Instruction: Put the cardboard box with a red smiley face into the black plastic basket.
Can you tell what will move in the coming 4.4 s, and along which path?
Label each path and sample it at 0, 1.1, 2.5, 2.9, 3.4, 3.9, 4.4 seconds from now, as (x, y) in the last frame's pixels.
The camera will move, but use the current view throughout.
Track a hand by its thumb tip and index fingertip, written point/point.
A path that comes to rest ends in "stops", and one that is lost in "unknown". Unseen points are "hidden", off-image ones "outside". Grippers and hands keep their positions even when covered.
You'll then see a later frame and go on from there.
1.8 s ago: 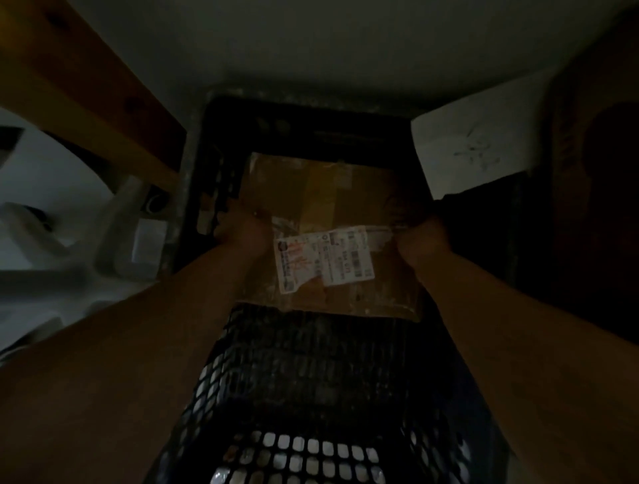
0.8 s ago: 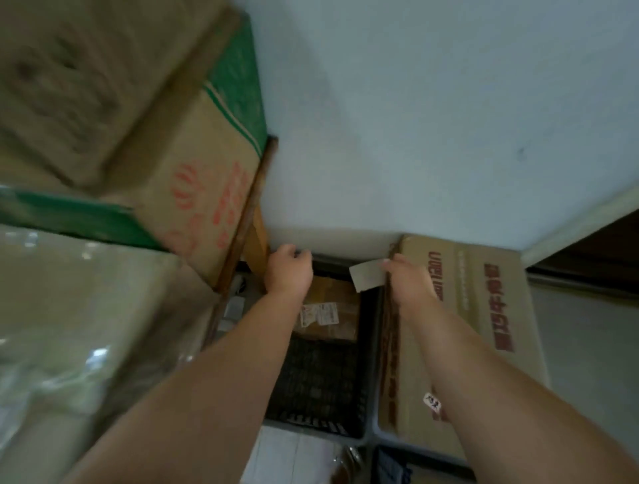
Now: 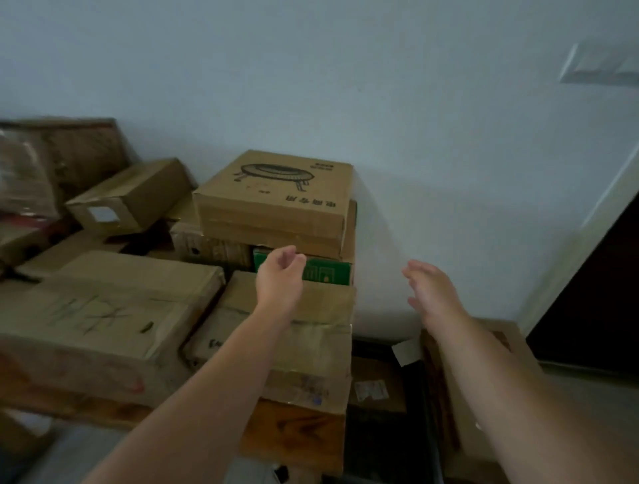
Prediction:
cardboard box with red smiley face: (105, 321) (52, 333) (14, 335) (9, 356) outside (10, 330) (54, 353)
left hand: (298, 252)/(291, 243) outside outside outside outside outside outside
right hand: (401, 266)/(405, 259) (167, 306)/(207, 292) (121, 341)/(144, 323) (170, 330)/(181, 342) (103, 336)/(115, 352) (61, 367)/(151, 324) (169, 405)/(185, 387)

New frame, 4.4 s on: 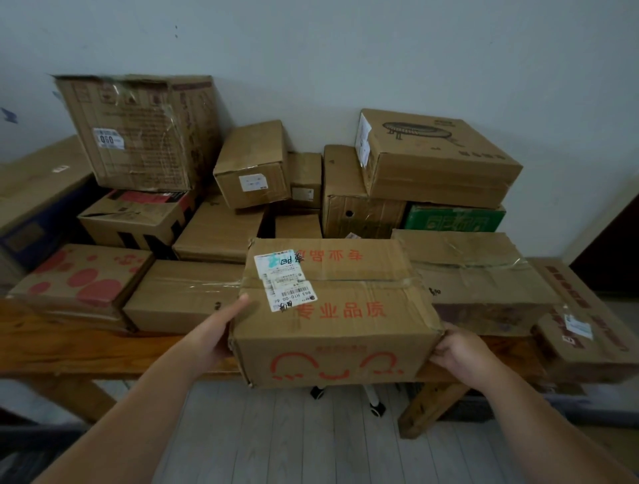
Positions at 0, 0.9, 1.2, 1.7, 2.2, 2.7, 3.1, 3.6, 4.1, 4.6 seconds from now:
cardboard box with red smiley face: (336, 309) (330, 317) (321, 349) (317, 360) outside outside outside (598, 296) (517, 318) (479, 332)
left hand: (251, 295)/(262, 307) (251, 305)/(253, 299) (228, 332)/(233, 317) (215, 325)/(220, 313) (488, 403)/(479, 382) outside outside (540, 278)/(526, 277) (476, 307)/(466, 316) (445, 322)/(436, 328)
right hand: (431, 342)/(421, 329) (396, 308)/(405, 299) (398, 350)/(412, 330) (417, 378)/(429, 348) outside outside outside outside/(636, 303) (546, 317)/(543, 316) (506, 333)/(511, 330)

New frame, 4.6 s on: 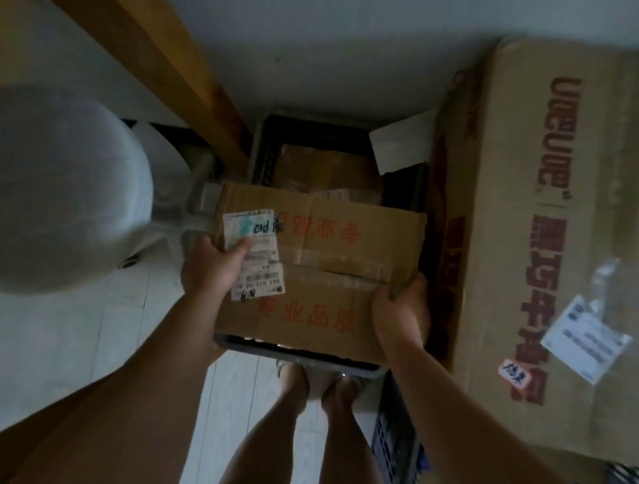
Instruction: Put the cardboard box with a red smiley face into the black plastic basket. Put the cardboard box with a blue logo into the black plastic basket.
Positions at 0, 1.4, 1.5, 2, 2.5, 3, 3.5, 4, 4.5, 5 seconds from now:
cardboard box with red smiley face: (318, 271) (312, 292) (314, 289) (314, 289) (316, 331) stops
left hand: (248, 232)/(229, 240) (294, 301)/(278, 249) (294, 304)/(285, 251) (286, 301)/(288, 250) (280, 286)/(270, 207) unknown
right hand: (386, 283)/(419, 268) (324, 313)/(348, 266) (332, 312)/(347, 264) (340, 313)/(346, 267) (419, 273)/(464, 224) unknown

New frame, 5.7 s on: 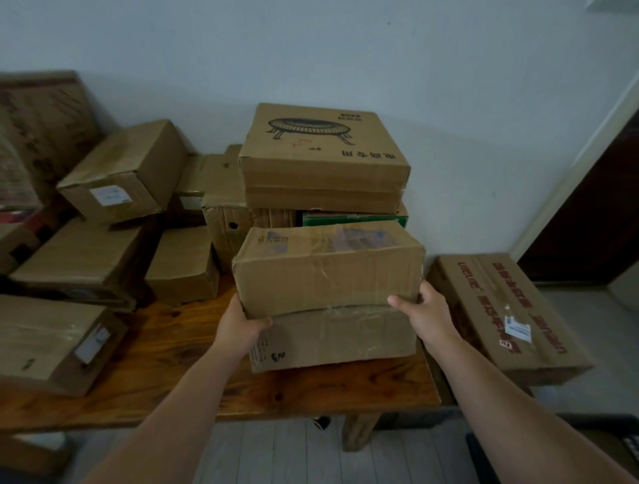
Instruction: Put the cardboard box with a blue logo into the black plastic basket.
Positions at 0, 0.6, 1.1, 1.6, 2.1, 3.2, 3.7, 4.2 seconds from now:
cardboard box with blue logo: (329, 297) (334, 297) (335, 299) (339, 335) (338, 336) (344, 296) (499, 292) (504, 307)
left hand: (272, 314)/(249, 288) (258, 255)/(258, 278) (260, 327)/(264, 287) (281, 323)/(277, 333) (274, 307)/(275, 326) (259, 267)/(258, 268) (423, 257)/(408, 263) (443, 288)/(431, 291)
right hand: (389, 294)/(397, 282) (417, 244)/(396, 268) (400, 311)/(394, 285) (393, 304)/(391, 322) (381, 302)/(391, 301) (419, 273)/(430, 267) (577, 286)/(571, 281) (557, 297)/(563, 297)

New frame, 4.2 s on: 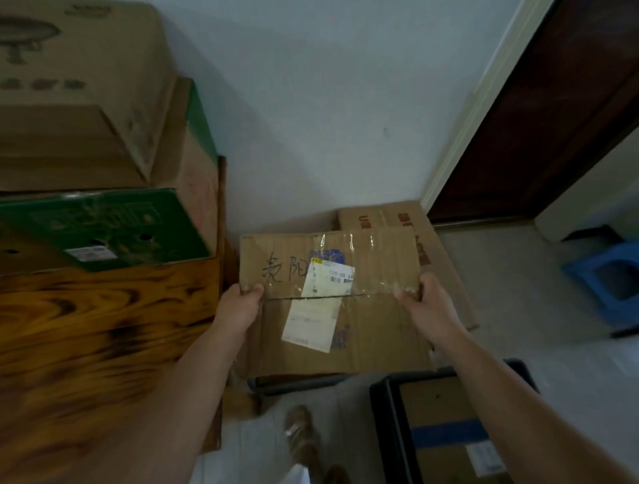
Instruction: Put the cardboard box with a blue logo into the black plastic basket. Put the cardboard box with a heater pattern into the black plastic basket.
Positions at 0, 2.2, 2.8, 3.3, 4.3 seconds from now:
cardboard box with blue logo: (332, 301) (302, 336) (305, 343) (305, 343) hidden
left hand: (259, 281)/(254, 282) (263, 330)/(254, 336) (291, 242)/(279, 240) (222, 281)/(203, 265) outside
right hand: (396, 284)/(406, 283) (335, 331)/(339, 330) (355, 245)/(350, 247) (356, 259)/(350, 268) outside

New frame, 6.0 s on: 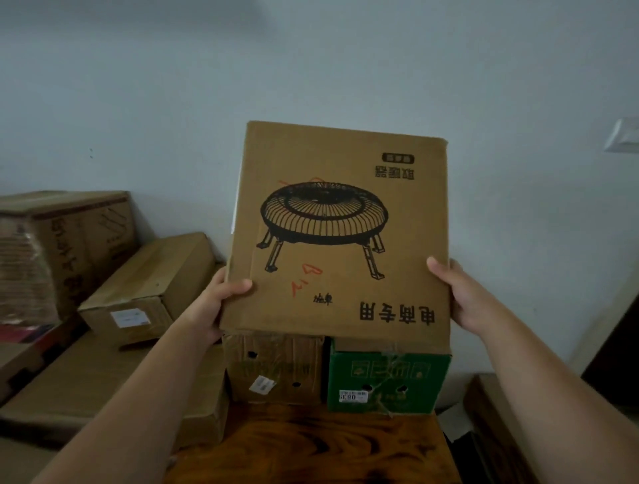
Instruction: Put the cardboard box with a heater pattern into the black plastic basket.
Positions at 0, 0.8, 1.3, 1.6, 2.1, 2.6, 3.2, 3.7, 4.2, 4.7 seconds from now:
cardboard box with heater pattern: (338, 237) (357, 244) (349, 236) (345, 233) (337, 293) (338, 300) (329, 254) (338, 242) (344, 247) (523, 288)
left hand: (263, 284)/(252, 269) (252, 273)/(255, 264) (244, 231)/(262, 246) (247, 211)/(265, 229) (257, 275)/(260, 288) (266, 265)/(277, 286) (251, 251)/(245, 261) (254, 258)/(233, 246) (258, 246)/(265, 255) (444, 270)/(420, 270)
right hand: (420, 263)/(417, 260) (409, 296)/(419, 284) (447, 260)/(425, 264) (436, 269)/(425, 256) (423, 269)/(403, 286) (406, 283)/(402, 305) (402, 294)/(413, 264) (431, 301)/(436, 261) (430, 268)/(433, 270) outside

